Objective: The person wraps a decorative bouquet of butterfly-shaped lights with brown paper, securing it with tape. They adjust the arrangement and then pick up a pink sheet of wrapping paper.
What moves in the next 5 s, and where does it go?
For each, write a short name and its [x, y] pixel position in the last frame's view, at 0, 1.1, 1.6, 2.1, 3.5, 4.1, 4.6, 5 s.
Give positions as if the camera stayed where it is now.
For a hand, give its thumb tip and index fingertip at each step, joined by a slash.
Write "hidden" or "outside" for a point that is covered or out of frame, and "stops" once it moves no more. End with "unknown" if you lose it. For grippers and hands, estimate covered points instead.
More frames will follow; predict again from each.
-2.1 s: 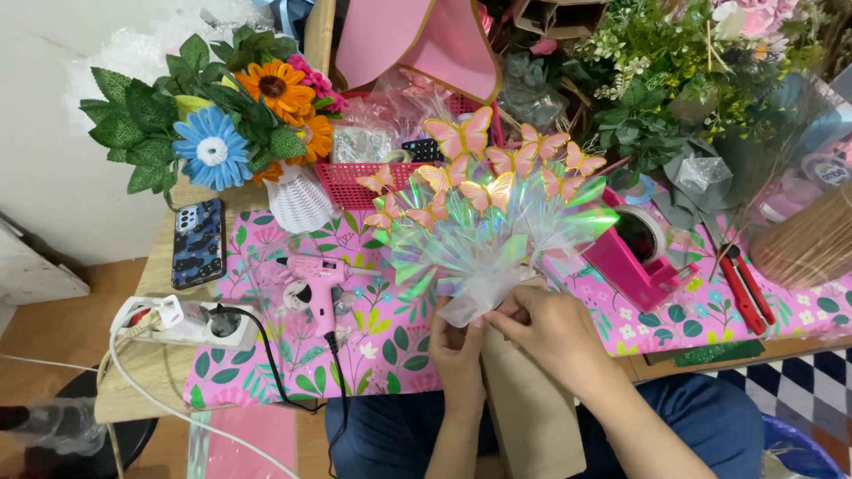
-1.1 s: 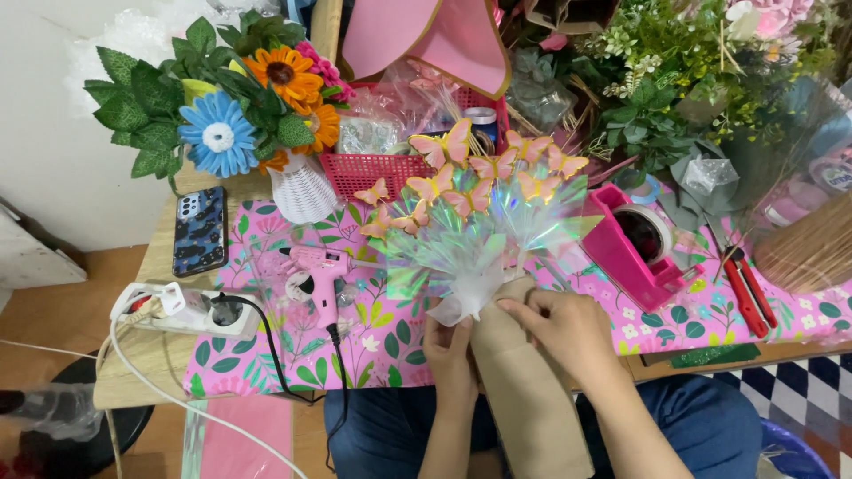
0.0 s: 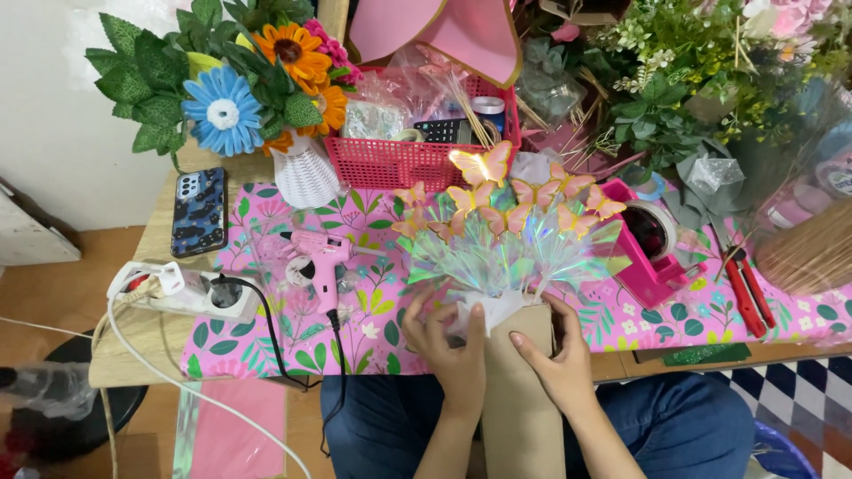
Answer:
butterfly bouquet with brown cardboard base: [513, 295] [505, 274] [490, 248] [481, 239] [468, 241] [465, 241] [471, 251] [470, 254]
folded white tissue piece: hidden hidden [577, 232] [577, 232] hidden hidden [558, 245] [498, 252]
left hand: [475, 307]/[463, 312] [496, 315]/[451, 283] [467, 292]/[442, 255] [457, 295]/[435, 259] [454, 300]/[426, 261] [451, 303]/[421, 267] [460, 313]/[435, 263] [486, 298]/[422, 259]
right hand: [516, 337]/[544, 295] [511, 312]/[535, 278] [522, 280]/[518, 245] [543, 255]/[525, 246] [533, 204]/[545, 209] [537, 205]/[544, 216] [568, 276]/[563, 273] [505, 269]/[505, 265]

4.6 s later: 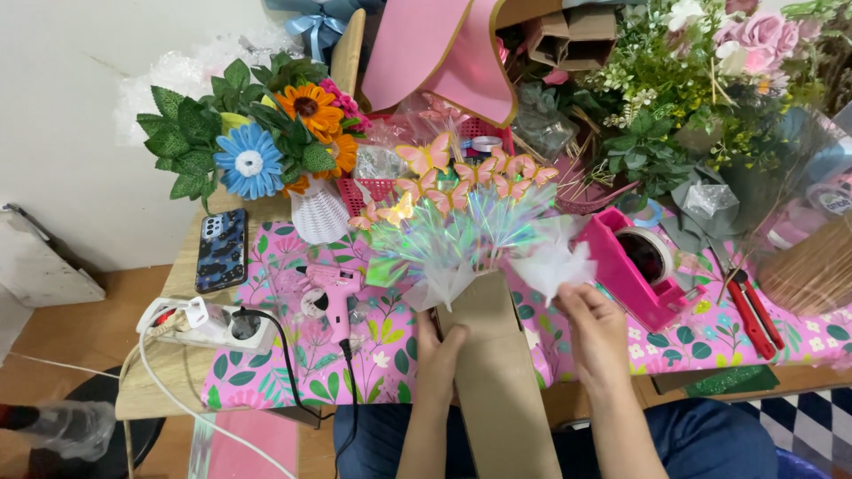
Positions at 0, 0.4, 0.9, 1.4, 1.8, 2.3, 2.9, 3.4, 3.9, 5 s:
butterfly bouquet with brown cardboard base: [471, 270] [470, 274] [479, 275] [476, 274] [476, 272] [477, 275] [500, 280] [509, 282] [515, 281] [519, 281]
folded white tissue piece: [552, 263] [497, 271] [506, 267] [502, 266] [503, 265] [504, 269] [531, 275] [544, 280] [551, 279] [553, 279]
left hand: [463, 327]/[438, 284] [486, 313]/[427, 281] [506, 296]/[435, 267] [505, 290]/[434, 271] [504, 292]/[433, 269] [502, 301]/[435, 273] [521, 308]/[464, 280] [533, 307]/[475, 273] [542, 308]/[478, 272] [543, 308]/[484, 275]
right hand: [563, 292]/[560, 290] [503, 287]/[504, 283] [510, 288]/[513, 278] [508, 291]/[526, 266] [510, 282]/[520, 276] [508, 286]/[522, 274] [673, 295]/[667, 301] [635, 289]/[630, 294] [651, 293]/[647, 295] [652, 316]/[657, 330]

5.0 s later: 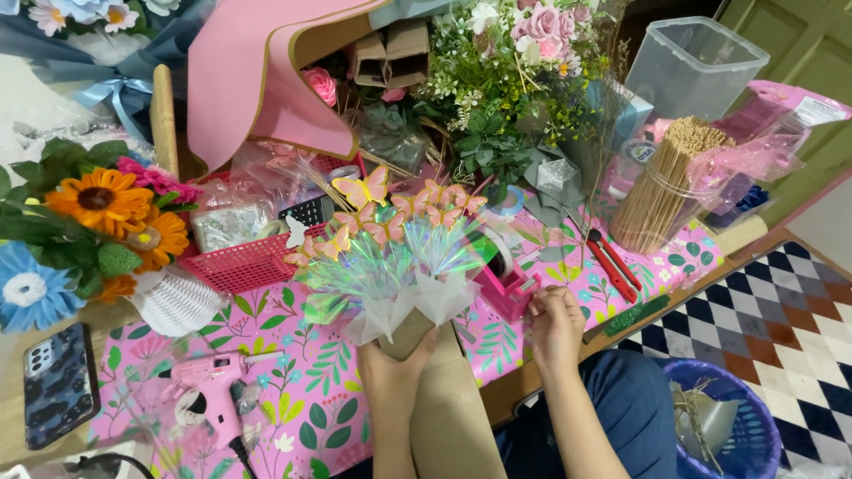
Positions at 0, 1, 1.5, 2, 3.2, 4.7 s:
left hand: [437, 330]/[377, 311] [426, 332]/[373, 312] [427, 333]/[368, 313] [429, 332]/[371, 311] [425, 330]/[372, 314] [405, 346]/[388, 325]
right hand: [542, 297]/[548, 310] [437, 340]/[423, 324] [435, 331]/[450, 318] [436, 326]/[451, 317] [439, 324]/[468, 306] [438, 327]/[453, 292]

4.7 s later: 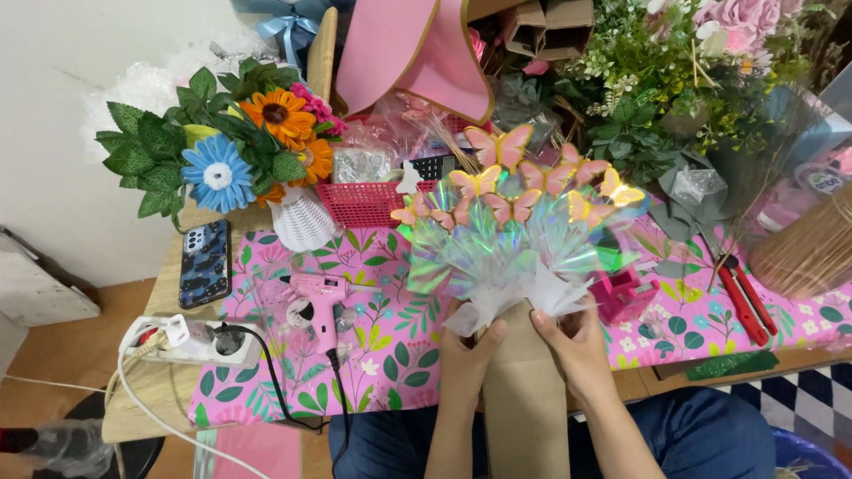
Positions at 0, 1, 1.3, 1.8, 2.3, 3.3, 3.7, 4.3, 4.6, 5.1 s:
butterfly bouquet with brown cardboard base: [516, 289] [425, 291] [436, 288] [458, 299] [470, 303] [486, 306] [484, 306] [492, 306] stops
folded white tissue piece: [554, 291] [448, 278] [461, 280] [487, 293] [499, 298] [519, 302] [519, 302] [526, 300] stops
pink tape dispenser: [620, 282] [620, 282] [585, 248] [586, 264] stops
left hand: [504, 322]/[488, 297] [424, 331]/[403, 314] [433, 331]/[406, 313] [454, 337]/[423, 311] [471, 350]/[432, 313] [493, 336]/[461, 307] [494, 339]/[460, 312] [500, 334]/[467, 306] [504, 333]/[462, 305] [506, 340]/[472, 310]
right hand: [538, 313]/[558, 283] [573, 275]/[539, 245] [543, 260]/[536, 253] [495, 322]/[494, 311] [504, 325]/[503, 304] [621, 272]/[630, 304] [634, 295]/[635, 312] [626, 319]/[625, 335] [575, 341]/[565, 346] [519, 342]/[527, 353]

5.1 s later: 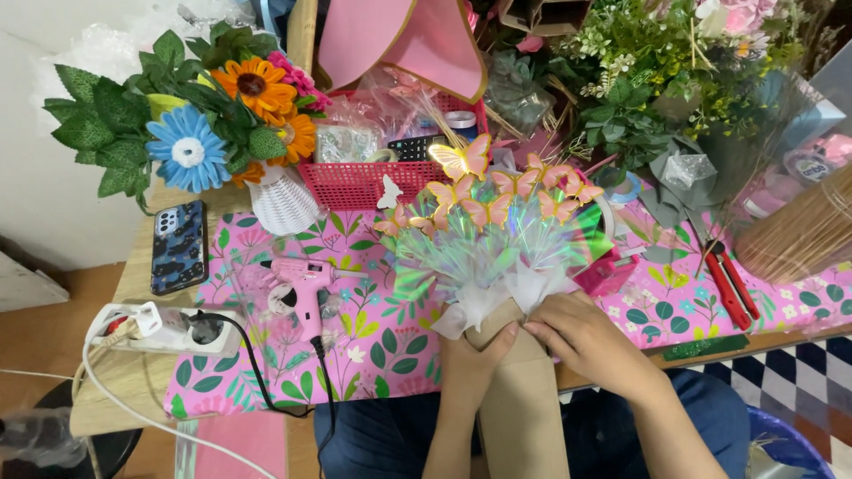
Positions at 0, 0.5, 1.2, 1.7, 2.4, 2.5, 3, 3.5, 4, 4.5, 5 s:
butterfly bouquet with brown cardboard base: [503, 289] [507, 291] [502, 291] [509, 303] [438, 287] [438, 287] [433, 287] [480, 293] [483, 303] stops
folded white tissue piece: [535, 285] [539, 294] [535, 295] [543, 313] [469, 281] [469, 281] [461, 281] [511, 289] [523, 291] [521, 295] [530, 302]
folded white tissue piece: hidden hidden hidden hidden [559, 283] [559, 283] [538, 277] [586, 302] [494, 306] [482, 313] [488, 321]
pink tape dispenser: [603, 250] [603, 250] [603, 250] [603, 250] [603, 250] [591, 232] [601, 247] stops
left hand: [512, 324]/[477, 295] [517, 324]/[481, 305] [514, 325]/[476, 303] [518, 340]/[493, 308] [448, 317]/[420, 296] [450, 319]/[422, 297] [440, 320]/[422, 301] [488, 329]/[455, 305] [493, 341]/[466, 309] [483, 332]/[466, 306] [499, 352]/[469, 320]
right hand: [528, 327]/[535, 338] [530, 327]/[554, 336] [536, 325]/[538, 310] [544, 346]/[529, 299] [611, 306]/[613, 296] [611, 291]/[612, 277] [545, 279]/[539, 268] [583, 321]/[601, 313] [503, 340]/[499, 321] [502, 348]/[493, 336] [532, 343]/[530, 330]

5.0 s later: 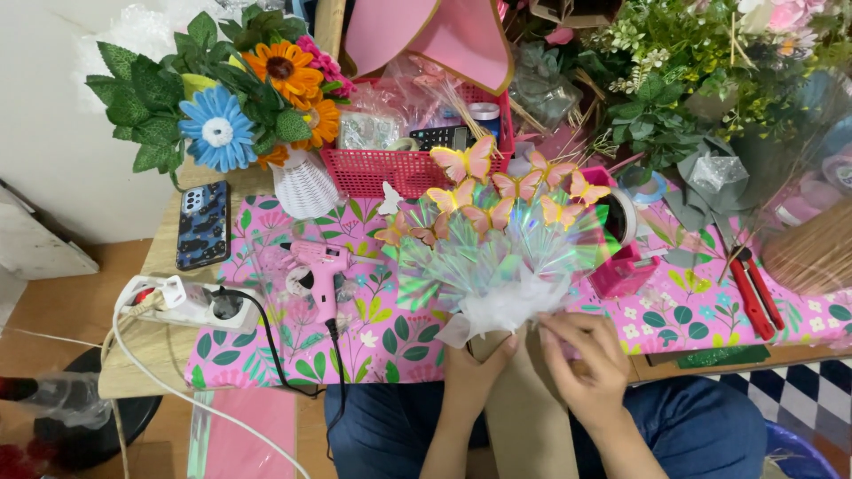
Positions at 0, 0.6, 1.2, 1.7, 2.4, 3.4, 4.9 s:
butterfly bouquet with brown cardboard base: [503, 293] [509, 291] [518, 285] [512, 280] [515, 277] [523, 274] [527, 280]
folded white tissue piece: [546, 290] [550, 297] [557, 290] [553, 284] [556, 281] [564, 277] [569, 282]
folded white tissue piece: [503, 306] [506, 311] [513, 299] [511, 293] [514, 290] [524, 285] [523, 295]
left hand: [513, 337]/[484, 305] [515, 340]/[489, 308] [523, 328]/[500, 295] [522, 323]/[491, 293] [523, 320]/[493, 290] [533, 316]/[496, 281] [524, 324]/[504, 298]
right hand: [546, 328]/[545, 316] [695, 267]/[693, 252] [647, 247]/[641, 263] [665, 285]/[667, 303] [632, 297]/[635, 310] [540, 334]/[546, 343] [534, 326]/[555, 334]

